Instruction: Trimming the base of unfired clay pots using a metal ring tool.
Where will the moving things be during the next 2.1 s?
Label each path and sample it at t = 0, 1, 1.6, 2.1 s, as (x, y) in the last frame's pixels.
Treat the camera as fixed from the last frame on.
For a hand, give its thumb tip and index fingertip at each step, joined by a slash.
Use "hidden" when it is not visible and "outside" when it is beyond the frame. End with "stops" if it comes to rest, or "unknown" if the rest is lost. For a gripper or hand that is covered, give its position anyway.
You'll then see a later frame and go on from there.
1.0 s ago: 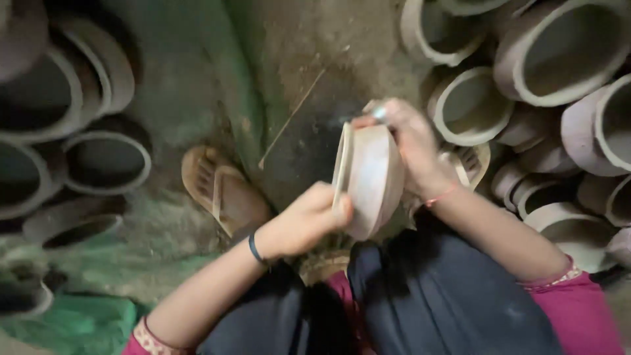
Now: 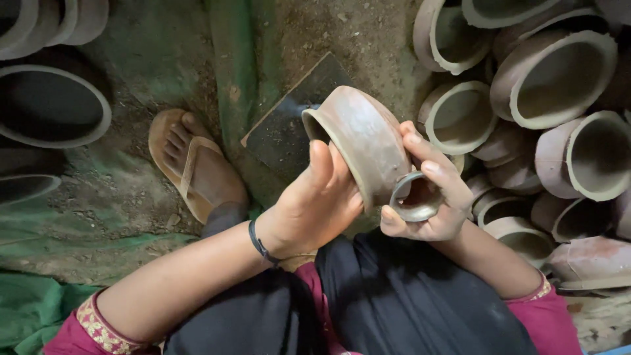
small unfired clay pot: (360, 146) (372, 160) (390, 178) (357, 150)
metal ring trimming tool: (416, 196) (387, 261) (414, 106) (372, 205)
left hand: (311, 143)/(391, 125) (305, 122)/(392, 134) (331, 144)/(405, 170) (282, 114)/(375, 124)
right hand: (379, 212)/(429, 163) (376, 254)/(390, 194) (415, 112)/(397, 78) (369, 200)/(385, 160)

